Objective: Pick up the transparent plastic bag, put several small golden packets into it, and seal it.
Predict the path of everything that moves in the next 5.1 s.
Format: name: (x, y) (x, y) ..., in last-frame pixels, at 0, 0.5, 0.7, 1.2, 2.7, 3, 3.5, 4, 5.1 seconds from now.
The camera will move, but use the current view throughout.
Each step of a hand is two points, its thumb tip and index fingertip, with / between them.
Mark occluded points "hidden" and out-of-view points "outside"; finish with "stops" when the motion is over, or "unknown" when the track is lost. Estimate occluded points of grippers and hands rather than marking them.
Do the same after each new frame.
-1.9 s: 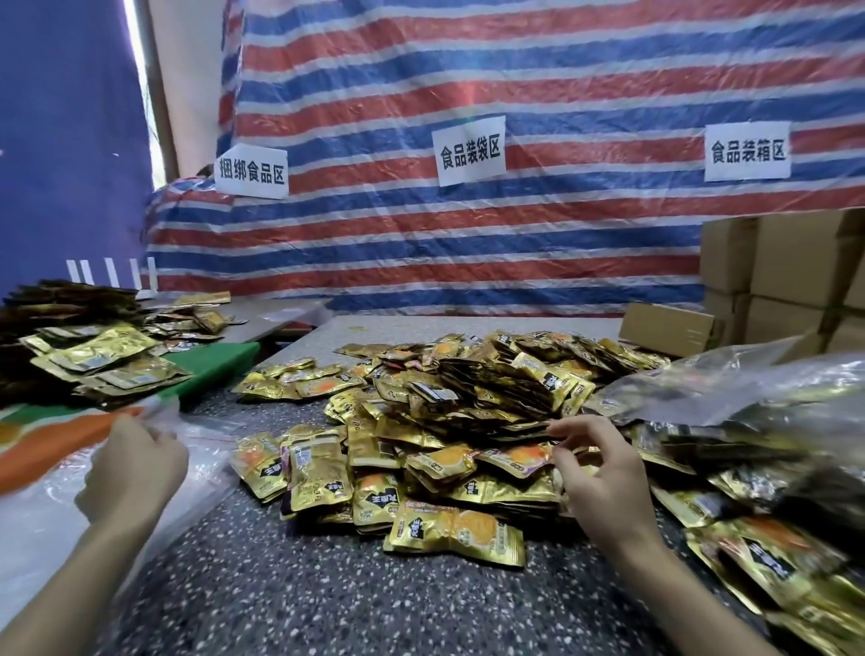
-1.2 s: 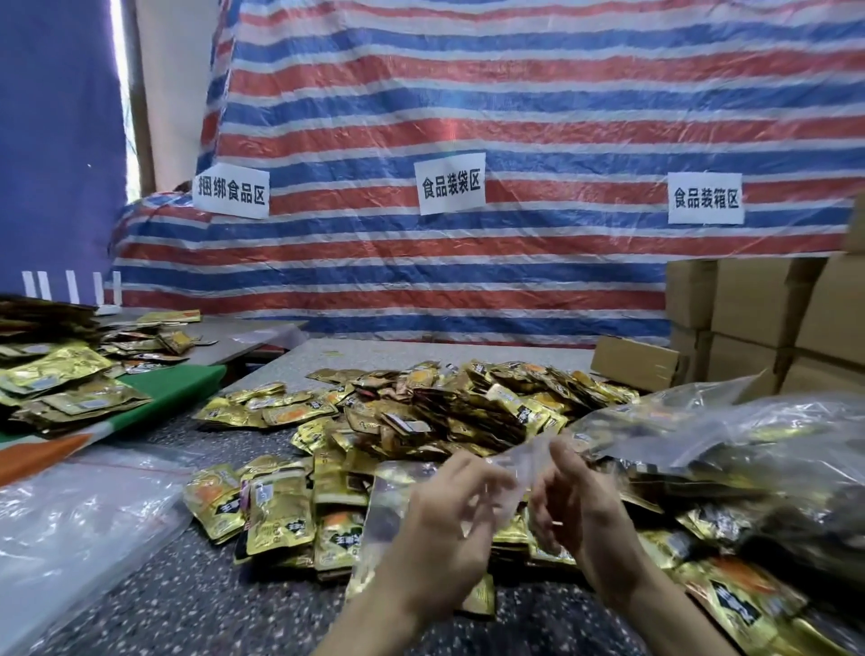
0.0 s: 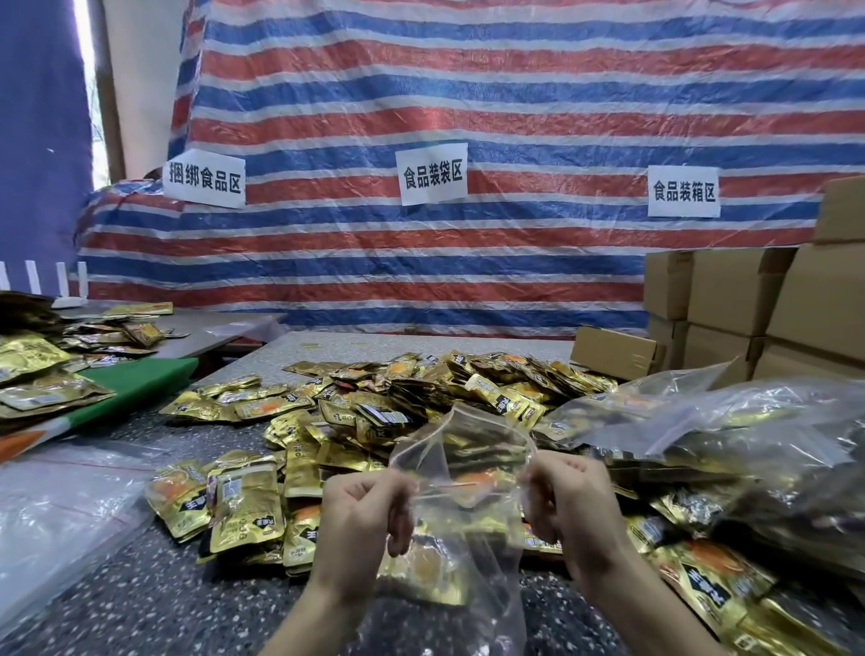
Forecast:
transparent zip bag: (453, 541) (404, 546) (410, 556) (412, 561) (404, 608) (379, 588) (427, 561) (433, 548) (425, 548)
bunch of golden packets: (480, 490) (480, 490) (468, 501) (471, 505) (457, 430) (437, 484) (430, 540) (405, 578) (411, 589)
bunch of golden packets with a black-backed packet: hidden hidden hidden hidden (483, 546) (483, 546) (483, 546) (483, 546) (532, 531)
left hand: (412, 482)/(403, 531) (365, 454)/(375, 488) (368, 454)/(369, 497) (372, 458)/(376, 502) (399, 457)/(406, 515) (365, 443)/(390, 497) (368, 443)/(398, 495) (388, 435)/(401, 440) (361, 435)/(367, 422)
right hand: (517, 482)/(537, 505) (500, 505)/(473, 479) (488, 514)/(460, 480) (458, 550)/(448, 490) (470, 392)/(468, 423) (443, 425)/(453, 453) (430, 485)/(447, 455) (476, 456)/(451, 399) (519, 517)/(515, 500)

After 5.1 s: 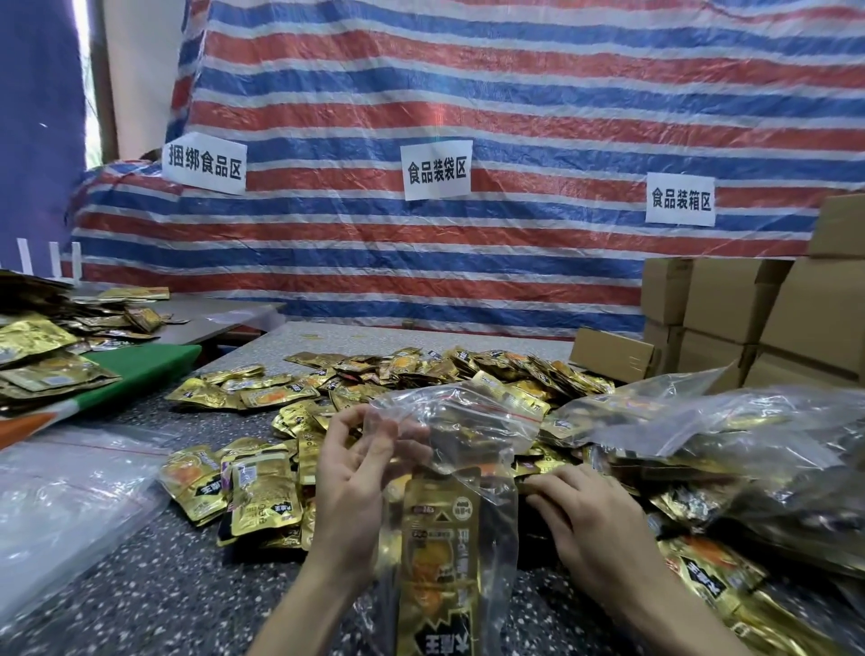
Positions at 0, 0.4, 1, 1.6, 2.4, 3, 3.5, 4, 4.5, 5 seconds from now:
transparent zip bag: (449, 534) (448, 534) (456, 535) (461, 530) (484, 542) (480, 550) (504, 554) (486, 549) (519, 554) (517, 561)
bunch of golden packets: (439, 571) (439, 571) (447, 569) (455, 570) (470, 584) (489, 575) (511, 600) (499, 590) (537, 590) (540, 582)
bunch of golden packets with a black-backed packet: (547, 521) (542, 454) (538, 342) (547, 323) (537, 414) (524, 629) outside outside (590, 650) (598, 632)
left hand: (389, 426)/(392, 414) (392, 426)/(396, 414) (405, 431)/(405, 421) (413, 432)/(414, 423) (432, 426)/(433, 401) (467, 410)/(447, 445) (439, 402)/(419, 393) (385, 417)/(383, 369) (398, 421)/(387, 376) (435, 423)/(429, 382)
right hand: (529, 509)/(526, 493) (554, 432)/(545, 449) (543, 354)/(525, 355) (538, 344)/(552, 339) (539, 448)/(528, 423) (562, 477)/(563, 467) (621, 481)/(623, 483) (623, 470)/(624, 455) (636, 418)/(637, 415) (440, 422)/(433, 398)

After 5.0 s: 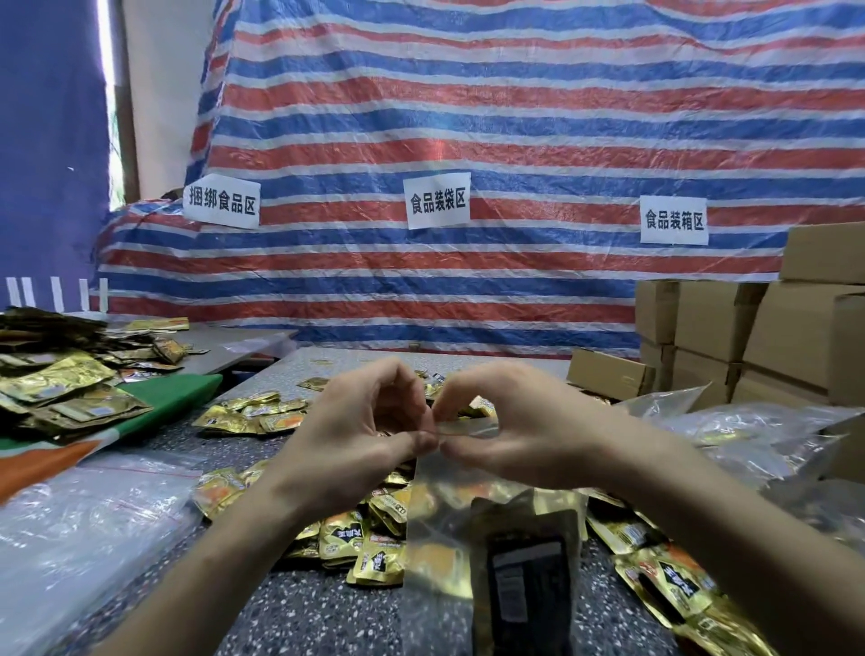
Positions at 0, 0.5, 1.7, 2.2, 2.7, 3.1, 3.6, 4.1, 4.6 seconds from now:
transparent zip bag: (493, 555) (482, 559) (467, 547) (454, 552) (445, 553) (450, 557) (438, 549) (429, 547) (445, 544)
bunch of golden packets: (511, 571) (481, 580) (478, 576) (453, 577) (451, 578) (454, 579) (463, 580) (451, 578) (457, 575)
bunch of golden packets with a black-backed packet: (530, 588) (516, 583) (471, 607) (451, 616) (453, 618) (456, 619) (455, 614) (447, 614) (451, 608)
left hand: (428, 444)/(421, 412) (425, 446)/(426, 419) (444, 423)/(442, 404) (430, 434)/(431, 435) (420, 428)/(421, 433) (425, 425)/(429, 423) (399, 412)/(399, 415) (380, 414)/(384, 410) (387, 413)/(388, 424)
right hand: (431, 444)/(426, 424) (431, 443)/(425, 448) (469, 438)/(473, 445) (462, 458)/(471, 465) (453, 452)/(459, 460) (420, 434)/(433, 440) (481, 440)/(493, 454) (533, 465)/(550, 476) (552, 492)/(554, 482)

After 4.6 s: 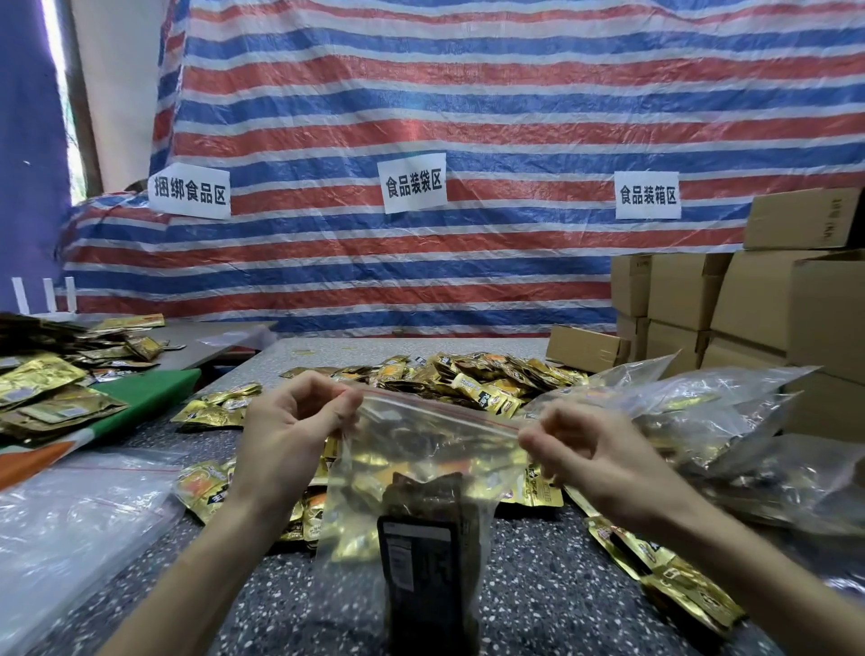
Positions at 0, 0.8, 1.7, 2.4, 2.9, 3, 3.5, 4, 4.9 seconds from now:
transparent zip bag: (419, 517) (561, 345) (589, 409) stops
bunch of golden packets: (430, 544) (562, 364) hidden hidden hidden hidden hidden hidden hidden
bunch of golden packets with a black-backed packet: (426, 575) (551, 371) (607, 391) stops
transparent zip bag: hidden hidden (62, 543) outside (22, 565) (98, 515) (425, 479) (421, 509) (435, 442)
left hand: (358, 395)/(360, 406) (432, 436)/(434, 400) (429, 446)/(444, 433) (85, 555)/(79, 563) (142, 435)/(142, 448) (215, 418)/(215, 419) (496, 506)/(486, 504) (449, 503)/(440, 493) (404, 436)/(414, 425)
right hand: (516, 460)/(521, 451) (558, 366)/(563, 360) (504, 395)/(526, 381) (467, 488)/(466, 481) (474, 475)/(475, 471) (477, 463)/(478, 468) (472, 474)/(470, 489) (457, 497)/(456, 521) (499, 358)/(501, 349)

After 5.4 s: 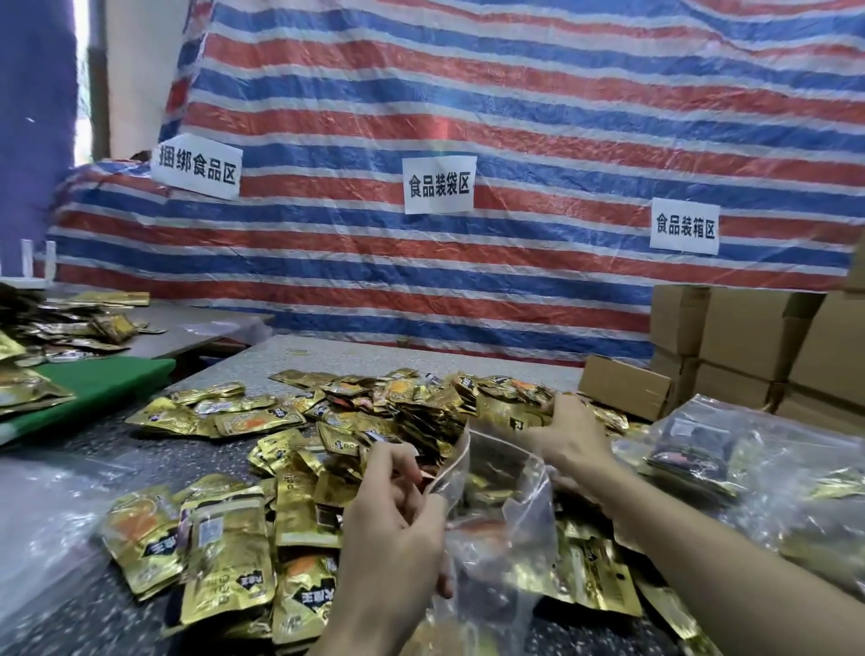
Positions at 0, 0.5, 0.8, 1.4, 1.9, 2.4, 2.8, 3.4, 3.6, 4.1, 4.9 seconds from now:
transparent zip bag: (489, 541) (483, 598) (458, 633) outside (471, 651) (503, 595) (511, 618) (520, 616) (519, 612) (518, 616) (528, 635)
bunch of golden packets: (524, 430) (515, 394) (528, 457) (514, 599) outside (472, 624) (485, 648) (487, 655) (488, 654) (487, 655) outside
bunch of golden packets with a black and orange packet: (581, 565) (581, 565) (581, 565) (581, 565) (581, 565) (581, 565) (572, 570) (588, 520) (584, 517) (570, 557) (547, 539)
left hand: (434, 494)/(426, 490) (436, 482)/(413, 487) (423, 481)/(407, 475) (442, 460)/(422, 465) (381, 434)/(381, 436) (406, 458)/(434, 449) (417, 465)/(445, 456) (406, 462)/(436, 458) (403, 462)/(434, 457) (404, 461)/(433, 457) (414, 467)/(439, 458)
right hand: (524, 429)/(539, 427) (542, 372)/(535, 386) (550, 420)/(545, 431) (508, 462)/(524, 443) (520, 392)/(511, 395) (519, 528)/(519, 507) (550, 577)/(539, 536) (575, 497)/(565, 483) (565, 496)/(565, 487) (538, 557)/(527, 499) (505, 591)/(518, 548)

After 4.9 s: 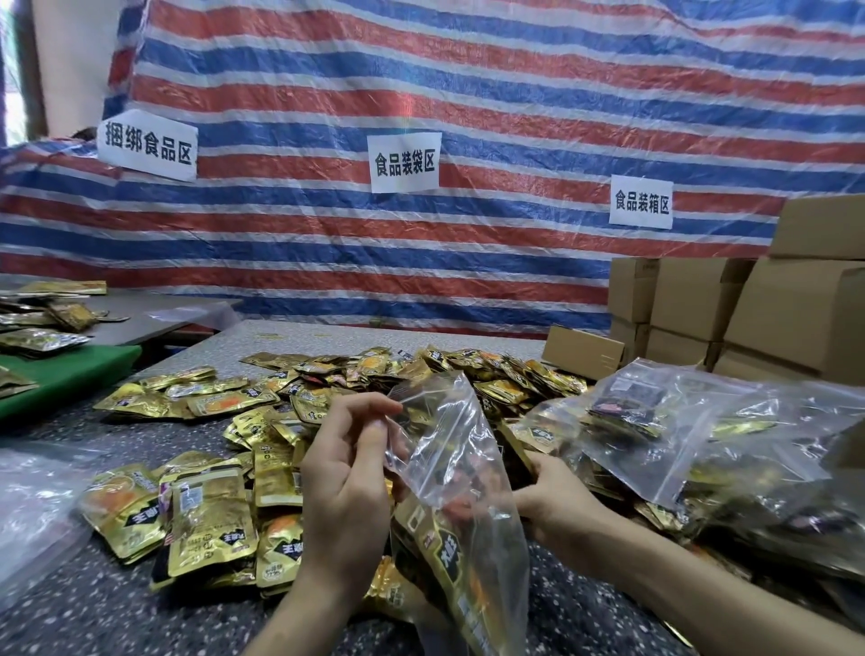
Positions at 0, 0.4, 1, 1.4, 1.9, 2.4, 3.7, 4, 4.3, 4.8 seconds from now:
transparent zip bag: (459, 514) (462, 517) (463, 517) (479, 510) (489, 543) (496, 551) (516, 504) (520, 508) (510, 529) (546, 495)
bunch of golden packets: (446, 568) (452, 571) (450, 569) (475, 545) (482, 564) (479, 579) (497, 533) (502, 533) (502, 557) (540, 537)
bunch of golden packets with a black and orange packet: (500, 476) (520, 443) (541, 442) (537, 316) (518, 361) (520, 396) (562, 544) (572, 544) (562, 569) (592, 547)
left hand: (378, 418)/(401, 409) (380, 420)/(402, 412) (382, 419)/(408, 414) (432, 428)/(433, 426) (408, 416)/(383, 441) (411, 406)/(386, 438) (458, 367)/(432, 393) (445, 344)/(429, 383) (419, 401)/(449, 404) (486, 442)/(480, 440)
right hand: (466, 526)/(481, 494) (512, 445)/(498, 455) (538, 435)/(535, 427) (551, 292)/(544, 284) (498, 367)/(488, 370) (527, 408)/(495, 408) (560, 371)/(542, 363) (522, 451)/(526, 451) (538, 436)/(544, 451) (573, 400)/(576, 421)

